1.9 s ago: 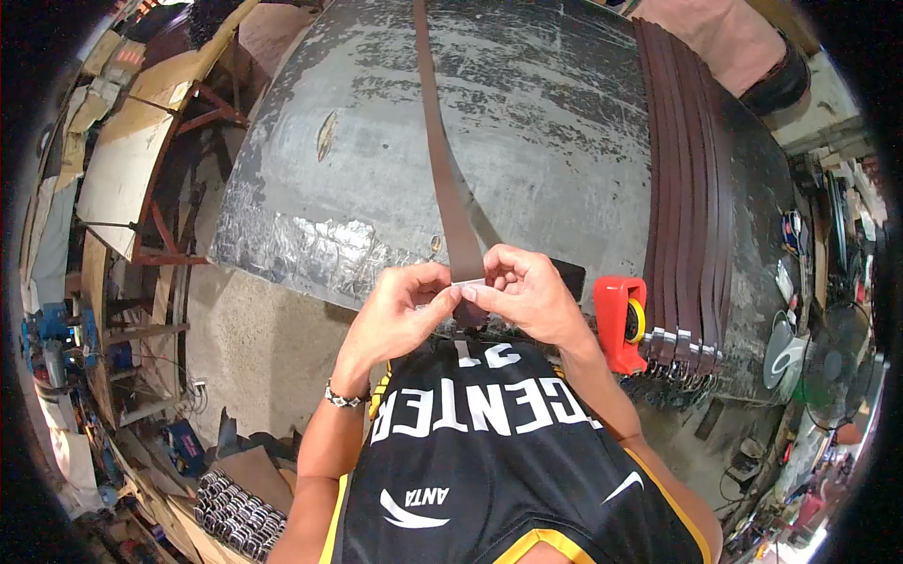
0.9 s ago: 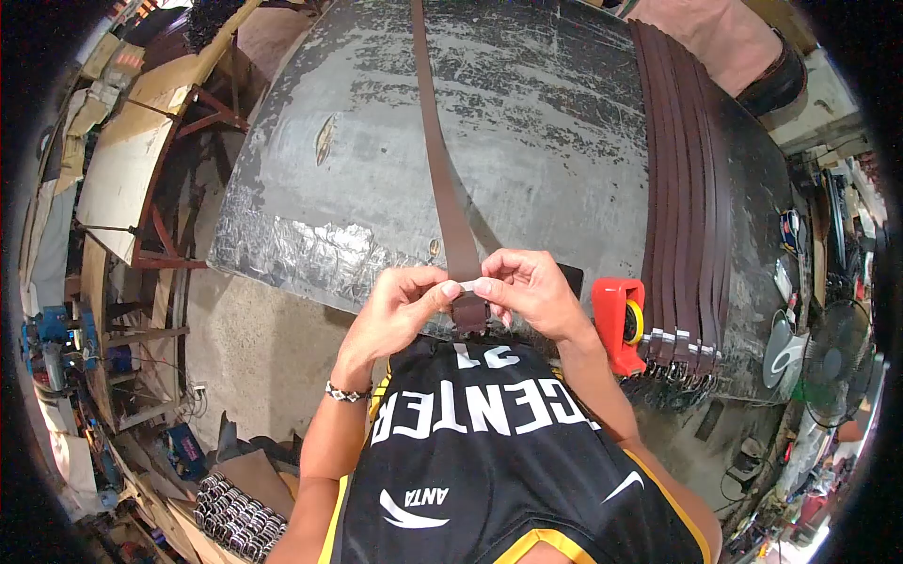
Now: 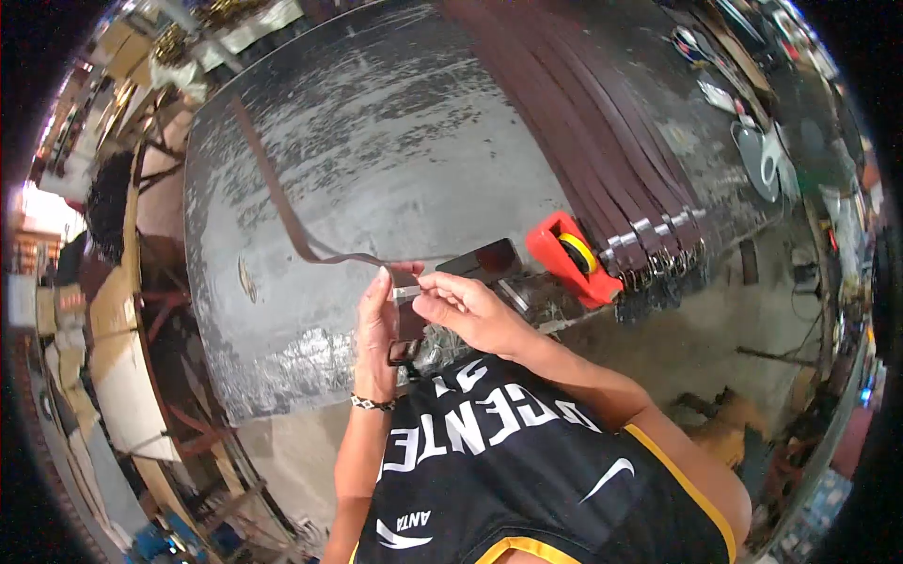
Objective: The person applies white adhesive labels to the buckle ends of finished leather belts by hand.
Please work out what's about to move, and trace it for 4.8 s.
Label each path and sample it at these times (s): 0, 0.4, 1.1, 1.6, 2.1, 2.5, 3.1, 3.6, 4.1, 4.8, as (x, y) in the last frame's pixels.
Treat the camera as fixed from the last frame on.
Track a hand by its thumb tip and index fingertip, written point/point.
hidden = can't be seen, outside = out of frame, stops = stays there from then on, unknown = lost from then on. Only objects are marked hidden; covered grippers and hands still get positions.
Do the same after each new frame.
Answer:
brown leather belt: (302, 247) (402, 182) (462, 70) (543, 9) (583, 51) (575, 63) (656, 118) (637, 141) (637, 141) hidden
white adhesive label: (406, 292) (463, 266) (660, 238) (778, 283) (782, 262) (727, 236) (689, 245) hidden hidden hidden
left hand: (383, 274)/(406, 267) (450, 239)/(439, 227) outside unknown
right hand: (420, 301)/(415, 298) (478, 309)/(471, 305) (696, 284)/(680, 259) (716, 339)/(705, 330) (717, 336)/(704, 332) (722, 277)/(714, 284) (705, 274)/(700, 281) (691, 256)/(683, 262) (706, 240)/(703, 243) (304, 466)/(301, 450)

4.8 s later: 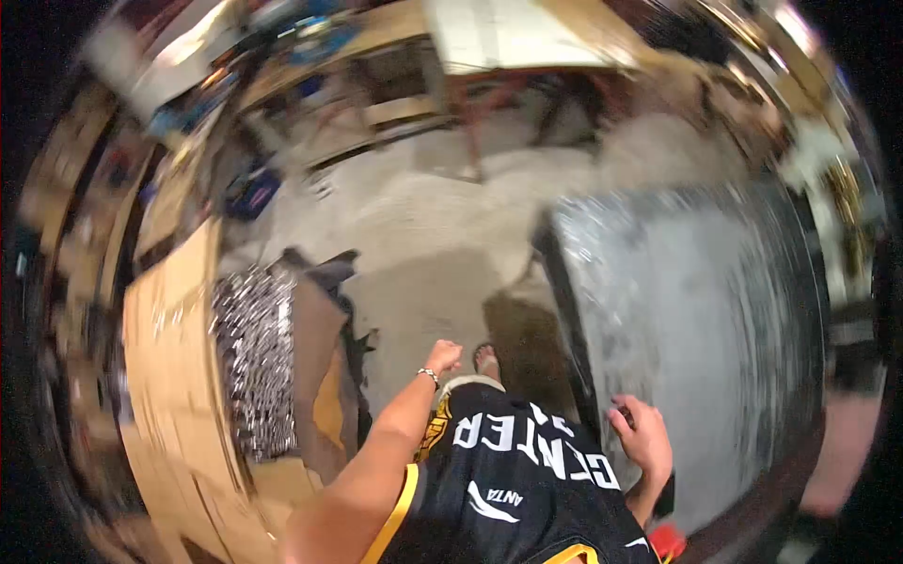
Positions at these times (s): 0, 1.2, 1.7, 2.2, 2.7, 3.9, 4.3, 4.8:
left hand: (459, 349)/(461, 356) (330, 204)/(332, 211) (263, 201)/(268, 205) (217, 236)/(221, 240) (134, 256)/(137, 259) (105, 284)/(108, 287) (106, 296)/(108, 299) (104, 337)/(107, 340)
right hand: (613, 414)/(619, 402) (330, 80)/(334, 79) (254, 127)/(260, 127) (198, 156)/(202, 156) (159, 215)/(162, 215) (119, 263)/(120, 263) (117, 279)/(119, 279) (107, 315)/(109, 315)

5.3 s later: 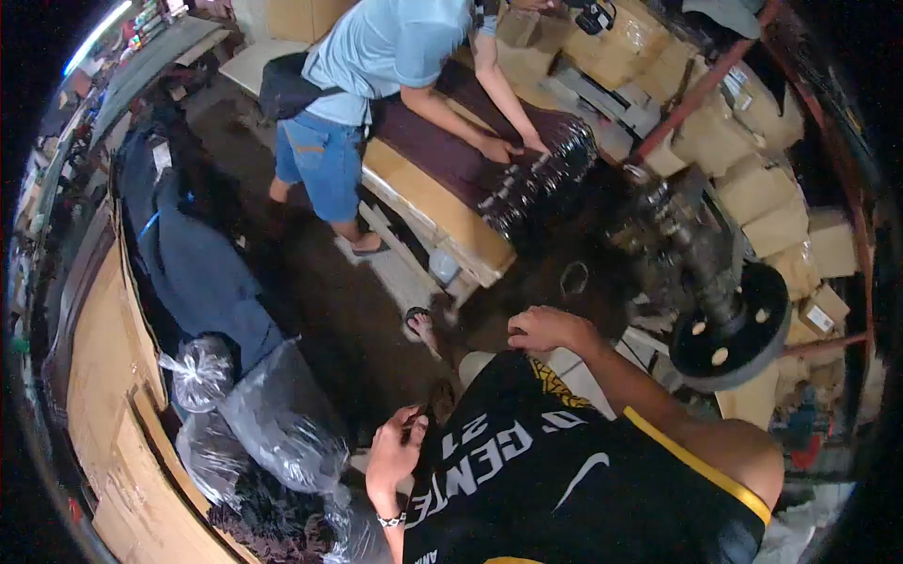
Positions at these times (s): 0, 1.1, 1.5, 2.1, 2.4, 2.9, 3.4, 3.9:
pair of brown leather belts: hidden hidden hidden (478, 65) (463, 46) (441, 55) (449, 99) (533, 310)
left hand: (422, 422)/(415, 411) (373, 315)/(378, 322) (384, 335)/(382, 338) (391, 249)/(392, 255) (470, 124)/(454, 131) (473, 133)/(467, 144) (436, 276)/(430, 284) (503, 472)/(493, 473)
right hand: (512, 342)/(516, 332) (562, 128)/(571, 109) (565, 132)/(566, 112) (550, 94)/(554, 100) (491, 91)/(486, 99) (455, 87)/(441, 89) (477, 19)/(464, 18) unknown

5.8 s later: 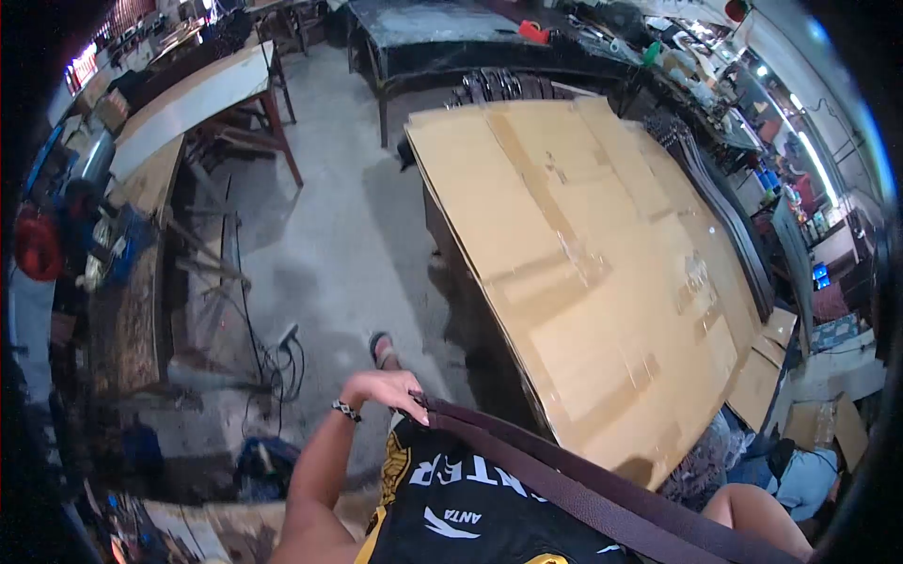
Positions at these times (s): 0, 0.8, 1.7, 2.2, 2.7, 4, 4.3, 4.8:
pair of brown leather belts: hidden (432, 59) outside outside outside (454, 6) stops

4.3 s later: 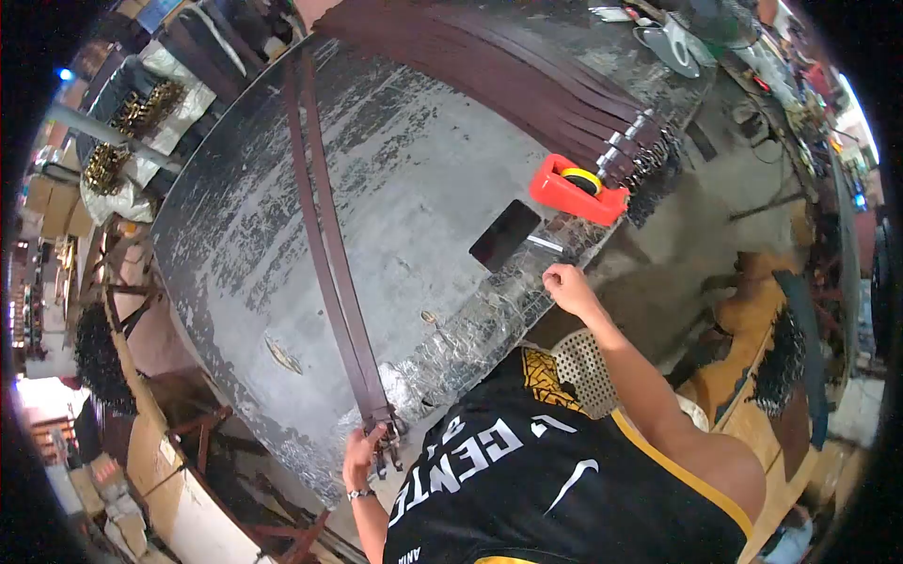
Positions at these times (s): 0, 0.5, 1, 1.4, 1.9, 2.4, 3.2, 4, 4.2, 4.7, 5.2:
pair of brown leather belts: (325, 247) (322, 224) (337, 217) (337, 217) (344, 220) (347, 222) (345, 196) (322, 203) (316, 228) (306, 274) (315, 276)
white adhesive label: (545, 244) (545, 244) (543, 240) (553, 246) (539, 237) (425, 296) (479, 326) (429, 328) (399, 338) (360, 381) (362, 385)
left hand: (384, 429)/(386, 428) (392, 393)/(396, 395) (404, 358)/(414, 363) (390, 363)/(396, 373) (382, 360)/(384, 356) (393, 353)/(394, 348) (403, 334)/(407, 331) (371, 338)/(377, 340) (374, 351)/(380, 347) (359, 394)/(365, 386) (358, 391)/(365, 386)
right hand: (545, 279)/(545, 280) (559, 244)/(562, 238) (550, 249)/(555, 238) (560, 255)/(567, 245) (547, 251)/(544, 247) (444, 297)/(438, 297) (496, 337)/(492, 334) (448, 335)/(445, 332) (419, 341)/(415, 338) (372, 373)/(368, 368) (375, 381)/(374, 373)

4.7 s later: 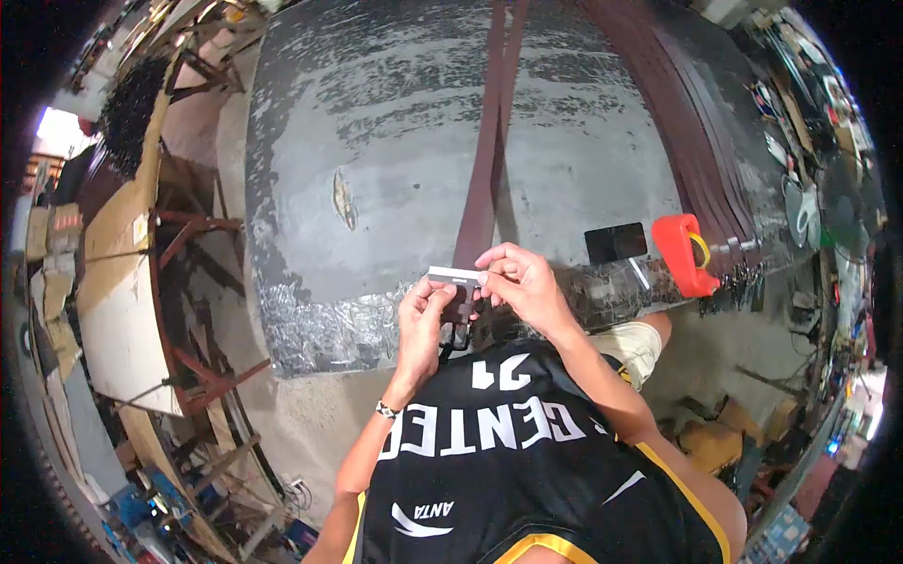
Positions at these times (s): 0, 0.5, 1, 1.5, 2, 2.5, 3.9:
pair of brown leather belts: (490, 141) (494, 150) (487, 152) (478, 158) (474, 145) (469, 151) (419, 151)
white adhesive label: (454, 275) (452, 280) (457, 282) (451, 286) (443, 287) (453, 294) (420, 268)
left hand: (450, 287)/(460, 283) (450, 283)/(458, 283) (451, 282)/(459, 284) (453, 293)/(455, 295) (433, 294)/(419, 287) (442, 297)/(447, 297) (398, 270)/(415, 265)
right hand: (484, 276)/(481, 268) (481, 285)/(481, 277) (497, 276)/(500, 281) (471, 292)/(471, 295) (464, 292)/(466, 297) (464, 295)/(463, 301) (426, 271)/(444, 274)

